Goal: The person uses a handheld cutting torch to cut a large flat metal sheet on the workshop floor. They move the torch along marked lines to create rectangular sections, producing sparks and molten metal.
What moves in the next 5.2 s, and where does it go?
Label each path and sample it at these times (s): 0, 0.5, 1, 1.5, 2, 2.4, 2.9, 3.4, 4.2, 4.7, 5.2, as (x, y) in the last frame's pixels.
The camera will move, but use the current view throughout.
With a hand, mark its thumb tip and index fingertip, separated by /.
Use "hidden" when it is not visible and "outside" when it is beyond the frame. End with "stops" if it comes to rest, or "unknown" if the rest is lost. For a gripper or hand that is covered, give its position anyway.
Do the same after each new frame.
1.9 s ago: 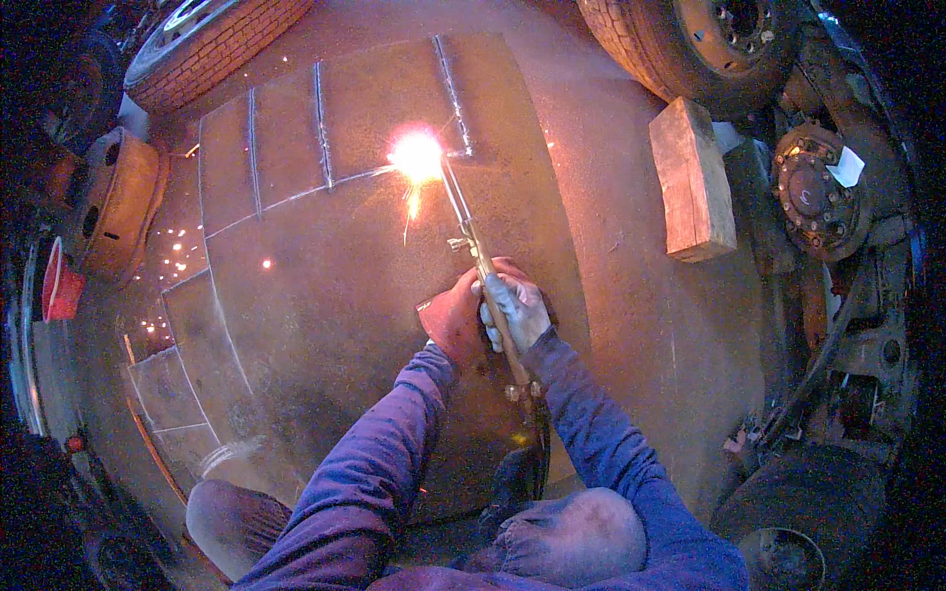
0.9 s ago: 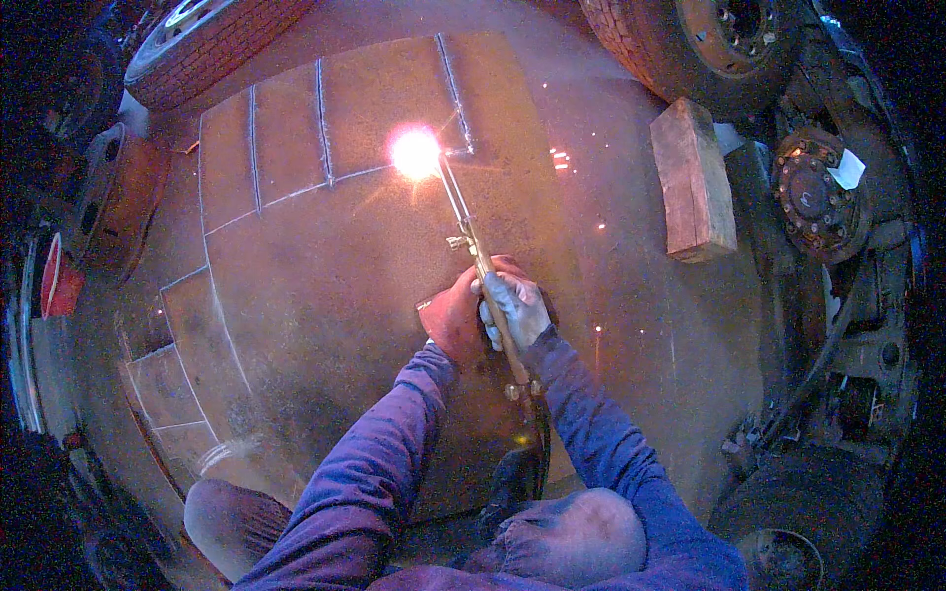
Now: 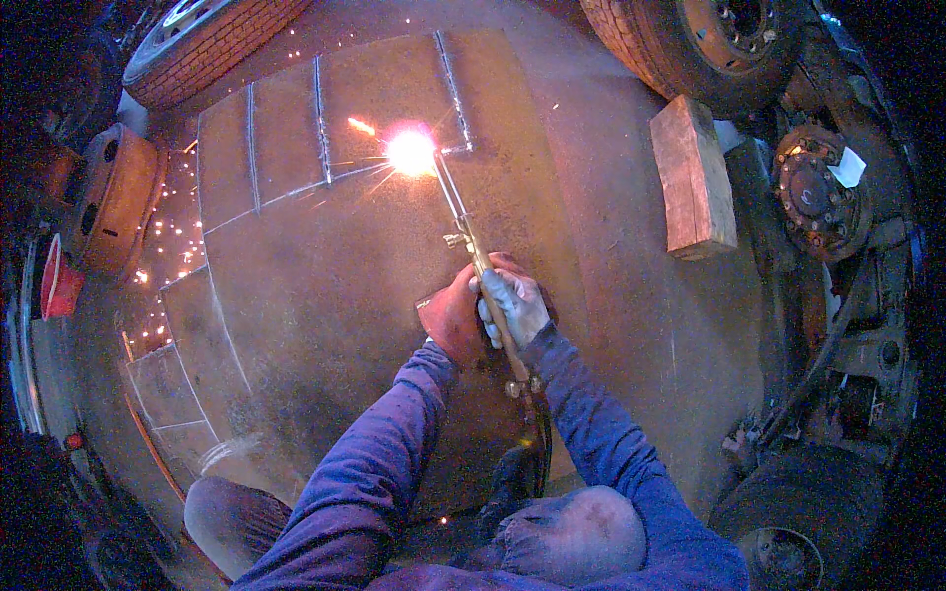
left hand: (498, 290)/(503, 266) (495, 287)/(501, 267) (480, 275)/(502, 267) (487, 276)/(506, 263) (495, 283)/(504, 263) (496, 286)/(503, 266) (493, 283)/(502, 264) (487, 277)/(502, 263) (478, 270)/(500, 260) stops

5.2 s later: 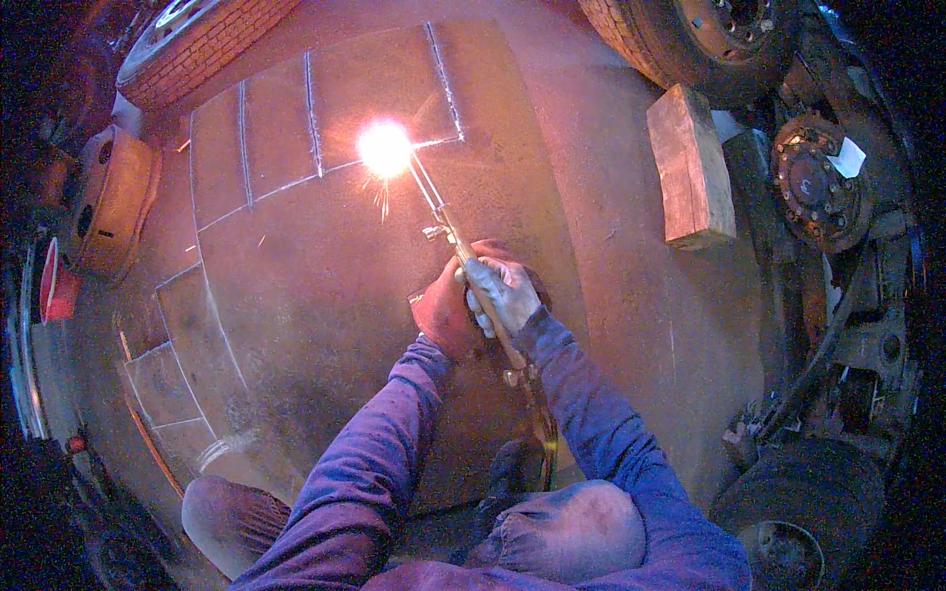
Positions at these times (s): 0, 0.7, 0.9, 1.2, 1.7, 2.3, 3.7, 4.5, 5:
brass cutting torch: (463, 247) (462, 247) (462, 247) (461, 246) (461, 242) (559, 138) (493, 334) (473, 298) (479, 296)
left hand: (471, 263)/(494, 252) (469, 267)/(494, 254) (471, 266)/(493, 251) (471, 264)/(496, 250) (470, 259)/(491, 252) (398, 293)/(393, 278) (444, 420)/(446, 405) (447, 325)/(453, 327) (463, 346)/(473, 325)
right hand: (470, 261)/(465, 282) (470, 261)/(465, 281) (470, 260)/(465, 281) (468, 260)/(463, 281) (486, 266)/(466, 284) (550, 165)/(527, 161) (476, 375)/(468, 372) (458, 333)/(456, 333) (497, 315)/(466, 327)

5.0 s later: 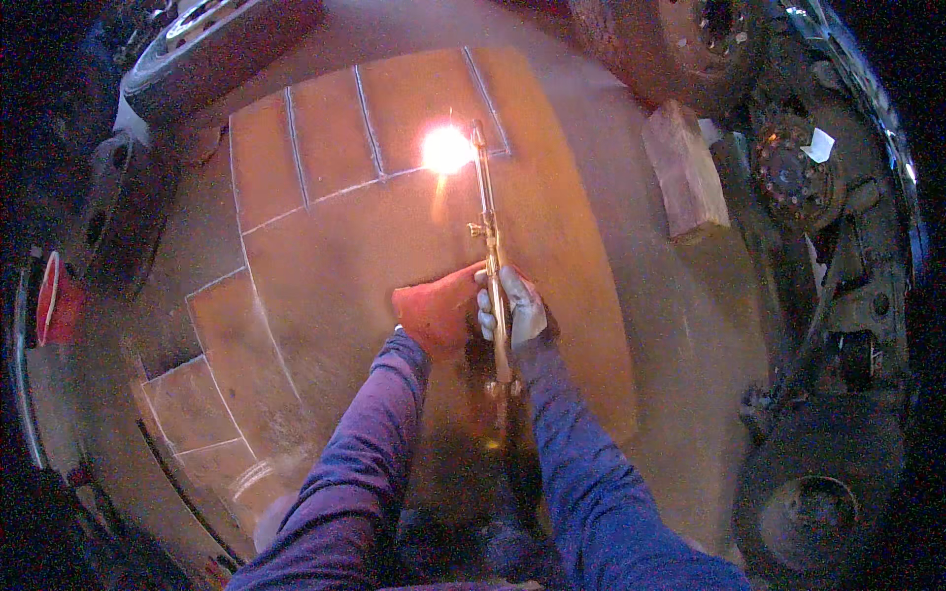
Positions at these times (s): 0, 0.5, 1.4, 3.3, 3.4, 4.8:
left hand: (482, 297)/(488, 280) (485, 298)/(494, 268) (484, 298)/(497, 262) (488, 299)/(502, 259) (487, 298)/(501, 258) (505, 298)/(516, 262)

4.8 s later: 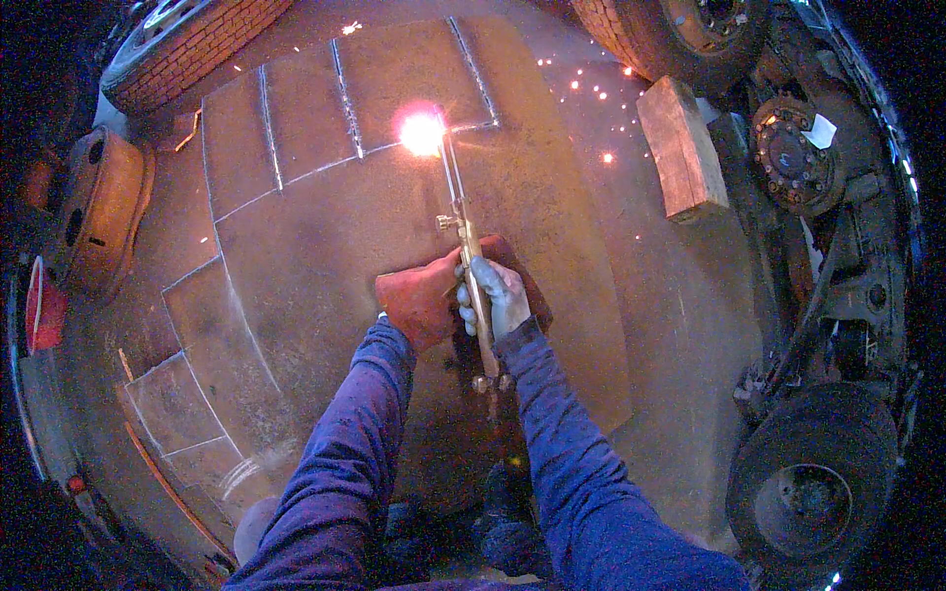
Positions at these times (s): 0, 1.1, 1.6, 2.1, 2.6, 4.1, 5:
left hand: (489, 292)/(501, 253) (477, 290)/(491, 250) (466, 282)/(484, 242) (464, 285)/(485, 245) (471, 296)/(486, 247) (478, 295)/(486, 247) (475, 283)/(479, 247)

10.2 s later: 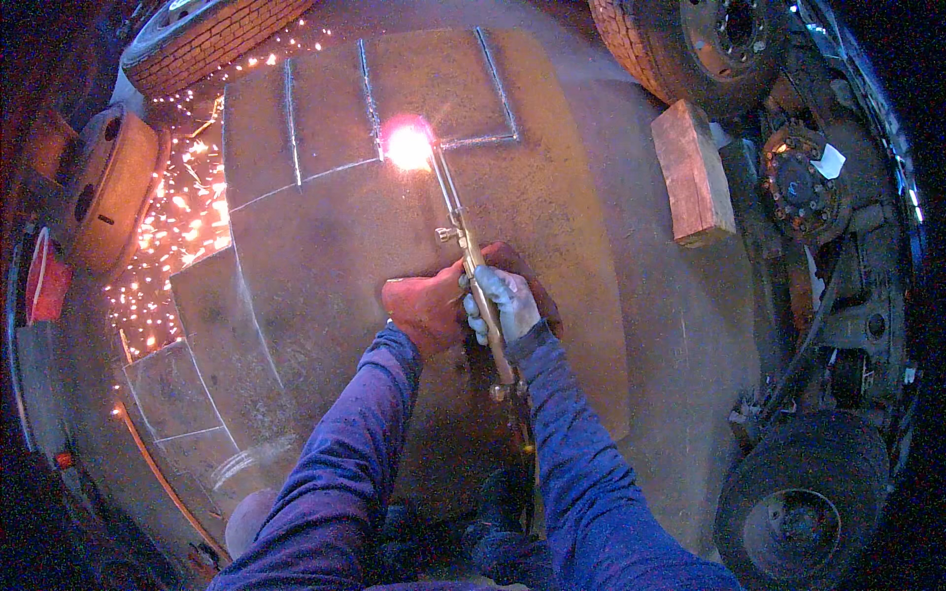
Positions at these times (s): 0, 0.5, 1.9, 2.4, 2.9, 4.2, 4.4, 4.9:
left hand: (478, 294)/(493, 261) (485, 273)/(499, 271) (470, 262)/(477, 276) (472, 269)/(483, 265) (486, 276)/(491, 273) (480, 278)/(481, 276) (480, 280)/(481, 274) (477, 281)/(483, 267)

